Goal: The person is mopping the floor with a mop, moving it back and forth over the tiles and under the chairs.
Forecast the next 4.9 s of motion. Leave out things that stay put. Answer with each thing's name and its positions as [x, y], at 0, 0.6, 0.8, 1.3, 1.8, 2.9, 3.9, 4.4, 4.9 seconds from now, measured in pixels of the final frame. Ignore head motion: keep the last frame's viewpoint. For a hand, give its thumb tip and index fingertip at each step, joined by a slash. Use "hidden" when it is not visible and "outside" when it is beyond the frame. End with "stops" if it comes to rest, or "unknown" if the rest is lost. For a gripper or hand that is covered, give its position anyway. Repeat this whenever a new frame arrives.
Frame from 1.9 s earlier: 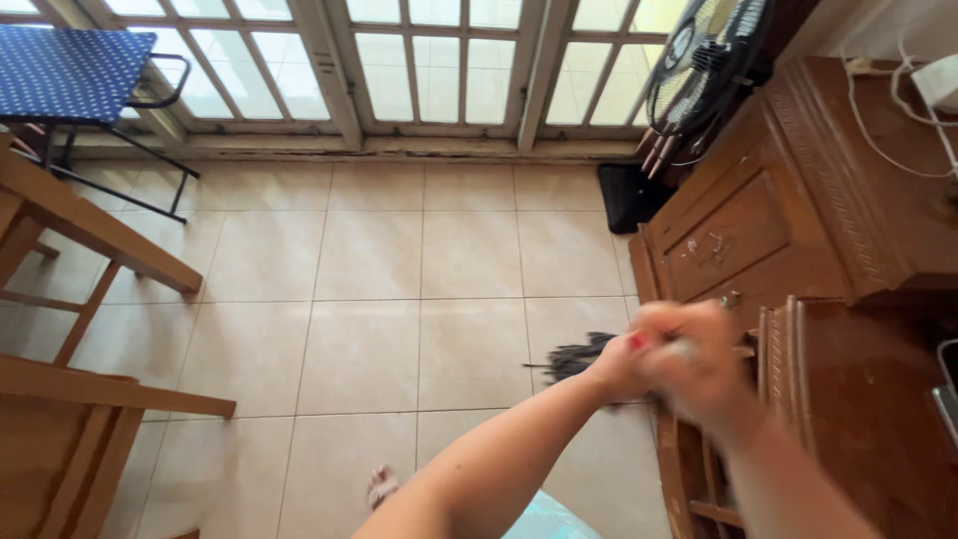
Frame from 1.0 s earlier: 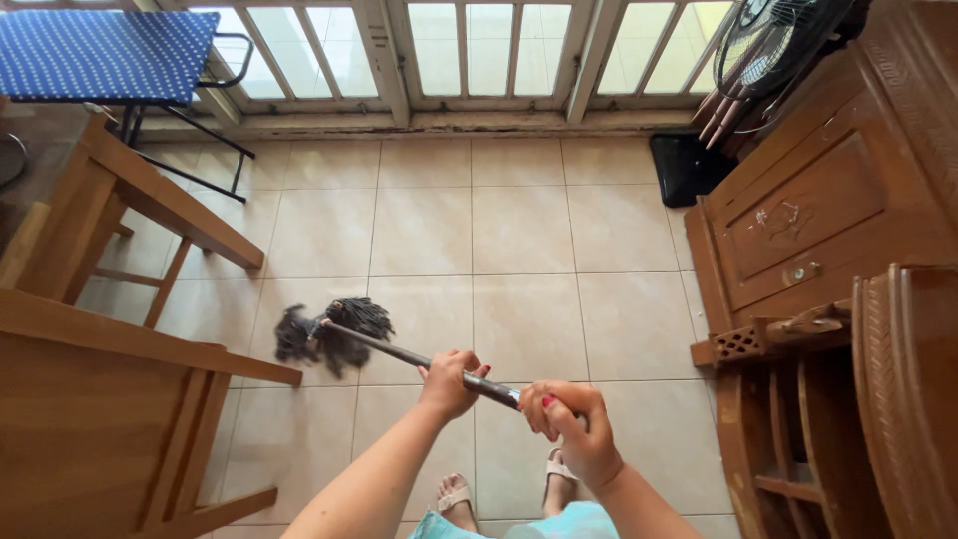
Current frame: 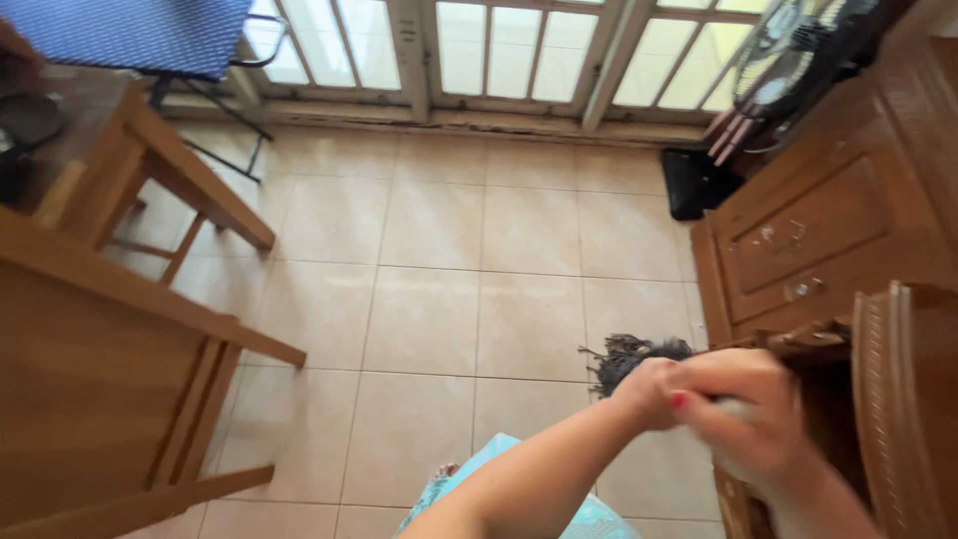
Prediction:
gray string mop with metal handle: [644, 364] [323, 420] [289, 426] [605, 507] [753, 493] [259, 508] [330, 514] outside outside
left hand: [711, 403]/[720, 388] [414, 393]/[416, 394] [379, 401]/[366, 399] [712, 472]/[691, 428] [757, 489]/[759, 478] [377, 450]/[365, 460] [430, 470]/[419, 452] outside outside
right hand: [683, 398]/[677, 396] [453, 411]/[480, 426] [401, 437]/[413, 463] outside outside [406, 500]/[397, 523] outside outside outside

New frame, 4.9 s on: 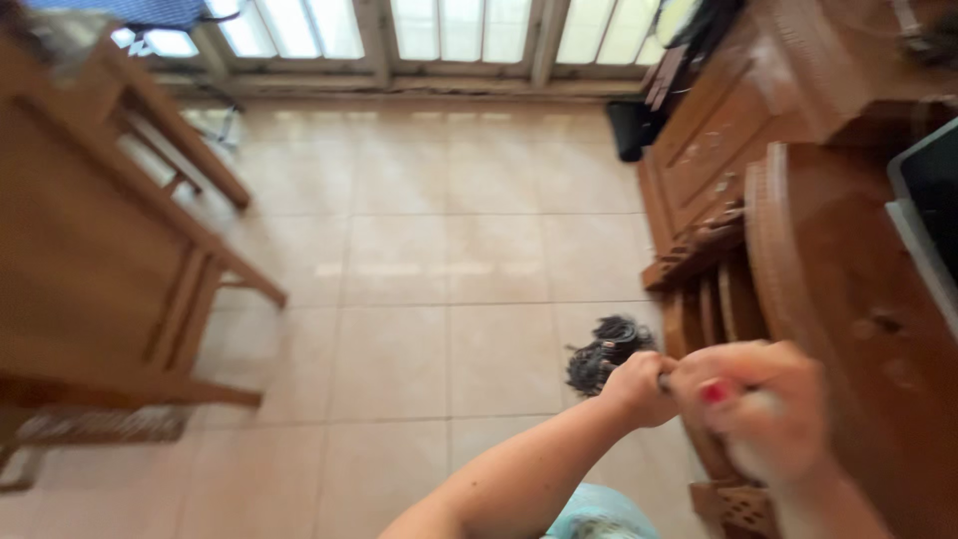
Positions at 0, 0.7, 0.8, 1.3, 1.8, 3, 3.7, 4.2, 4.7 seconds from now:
gray string mop with metal handle: [623, 353] [318, 468] [353, 474] [689, 521] outside outside outside outside outside
left hand: [692, 392]/[684, 377] [428, 442]/[412, 450] [461, 447]/[457, 444] outside/[779, 519] [674, 517]/[664, 520] [451, 501]/[444, 523] [500, 505]/[496, 516] [390, 491]/[397, 491] [461, 492]/[453, 488]
right hand: [712, 389]/[705, 409] [475, 459]/[487, 504] [540, 460]/[546, 504] outside outside outside outside outside outside

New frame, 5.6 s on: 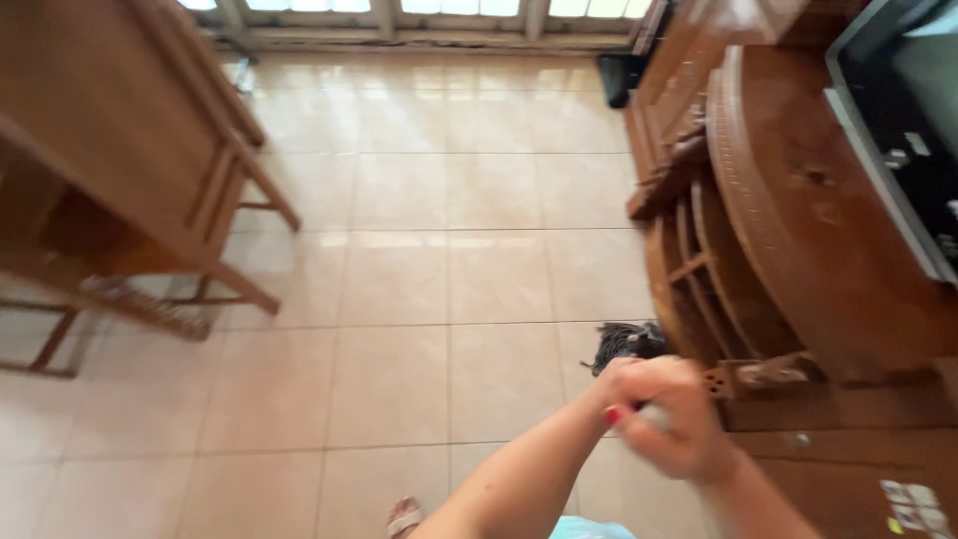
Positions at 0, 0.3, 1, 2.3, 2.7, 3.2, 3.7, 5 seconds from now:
gray string mop with metal handle: [632, 350] [422, 396] [294, 418] [341, 451] [262, 448] [631, 506] outside outside
left hand: [666, 396]/[662, 394] [531, 375]/[528, 381] [411, 416]/[406, 404] [449, 420]/[448, 425] [366, 440]/[361, 436] [759, 526]/[746, 501] outside outside
right hand: [620, 416]/[633, 418] [553, 351]/[571, 392] [455, 412]/[427, 408] [518, 461]/[529, 468] [400, 445]/[396, 471] outside outside outside

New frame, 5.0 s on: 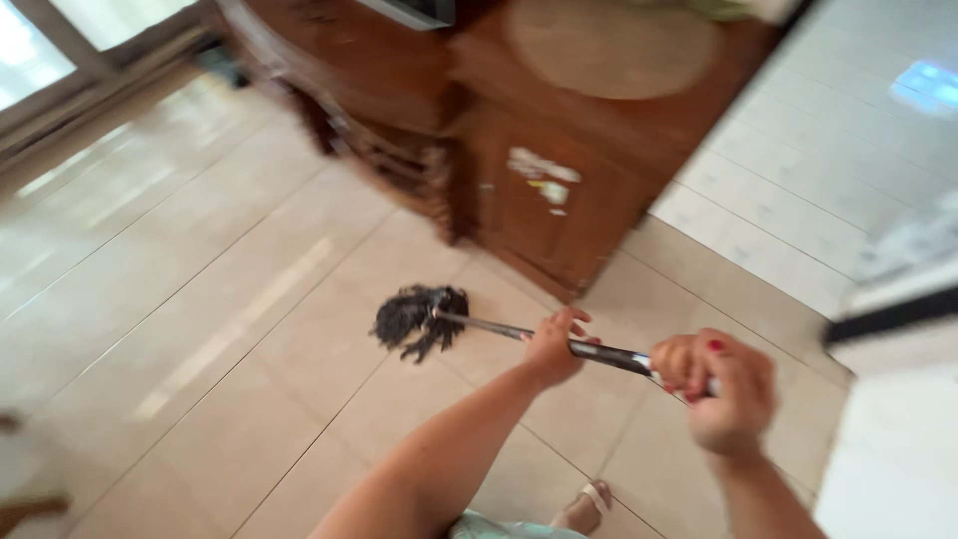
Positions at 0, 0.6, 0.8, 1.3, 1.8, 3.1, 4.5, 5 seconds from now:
gray string mop with metal handle: [509, 331] [774, 386] [819, 365] [820, 269] [872, 292] [872, 282] [907, 316] outside
left hand: [598, 343]/[586, 325] [820, 438]/[838, 435] [831, 420]/[855, 410] [799, 334]/[797, 332] [845, 377]/[844, 378] [850, 350]/[818, 345] [928, 383]/[899, 382] outside
right hand: [717, 352]/[706, 392] outside outside [930, 329]/[921, 353] outside outside outside outside

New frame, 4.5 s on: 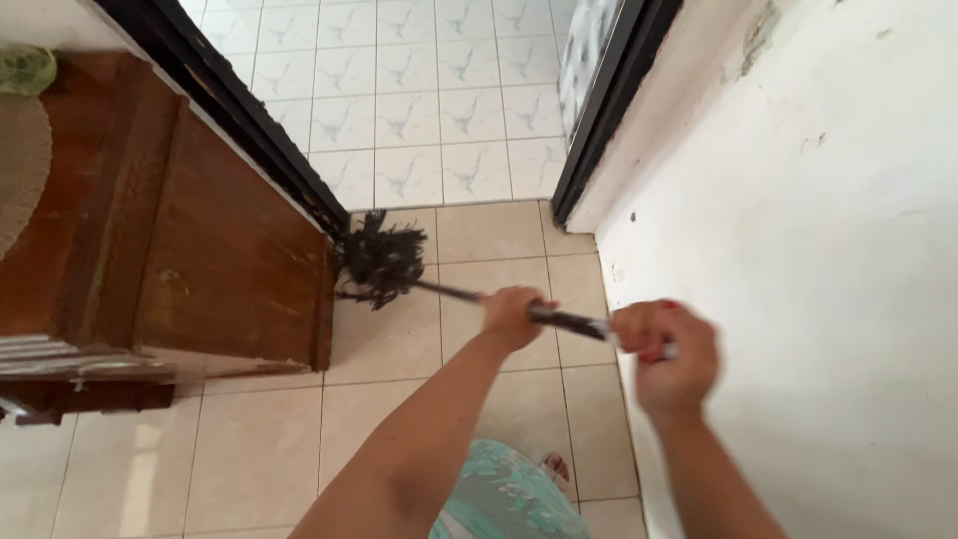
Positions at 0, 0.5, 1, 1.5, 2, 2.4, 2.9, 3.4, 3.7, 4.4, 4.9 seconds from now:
gray string mop with metal handle: [467, 296] [647, 320] [509, 317] [393, 306] [580, 313] [541, 314] [367, 337] [606, 381] [654, 396] [420, 358] [602, 400]
left hand: [557, 306]/[541, 316] [739, 364]/[696, 379] [606, 310]/[591, 334] [479, 294]/[464, 304] [680, 314]/[672, 327] [630, 297]/[626, 312] [453, 315]/[446, 328] [717, 370]/[708, 372] [726, 385]/[716, 401] [484, 346]/[479, 352] [692, 382]/[675, 397]
right hand: [676, 314]/[664, 354] [902, 450]/[873, 504] [748, 374]/[754, 412] [533, 255]/[543, 302] [753, 253]/[741, 295] [741, 219]/[742, 280] [501, 286]/[507, 329] [925, 324]/[916, 405] [926, 393]/[910, 462] [571, 362]/[570, 401] [945, 400]/[911, 442]

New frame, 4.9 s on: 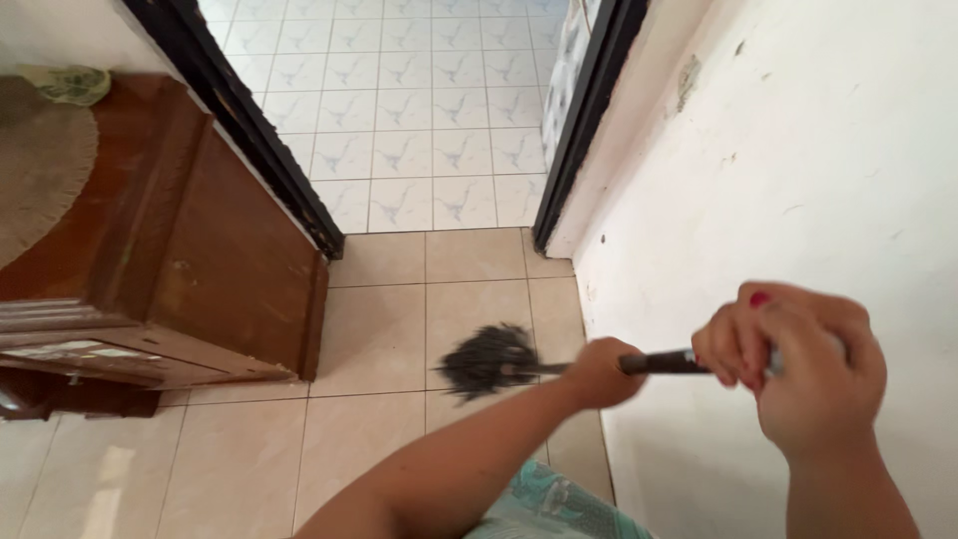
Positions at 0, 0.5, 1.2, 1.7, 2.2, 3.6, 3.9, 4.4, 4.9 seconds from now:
gray string mop with metal handle: [557, 368] [526, 413] [168, 475] [231, 470] [543, 506] outside outside outside outside
left hand: [641, 368]/[628, 382] [621, 417]/[607, 433] [293, 435]/[304, 427] [348, 447]/[347, 436] [659, 496]/[654, 487] [370, 495]/[361, 497] outside outside [269, 536]/outside
right hand: [774, 313]/[758, 348] [644, 442]/[650, 458] [242, 414]/[267, 450] [358, 456]/[344, 445] outside [382, 522]/outside outside outside outside

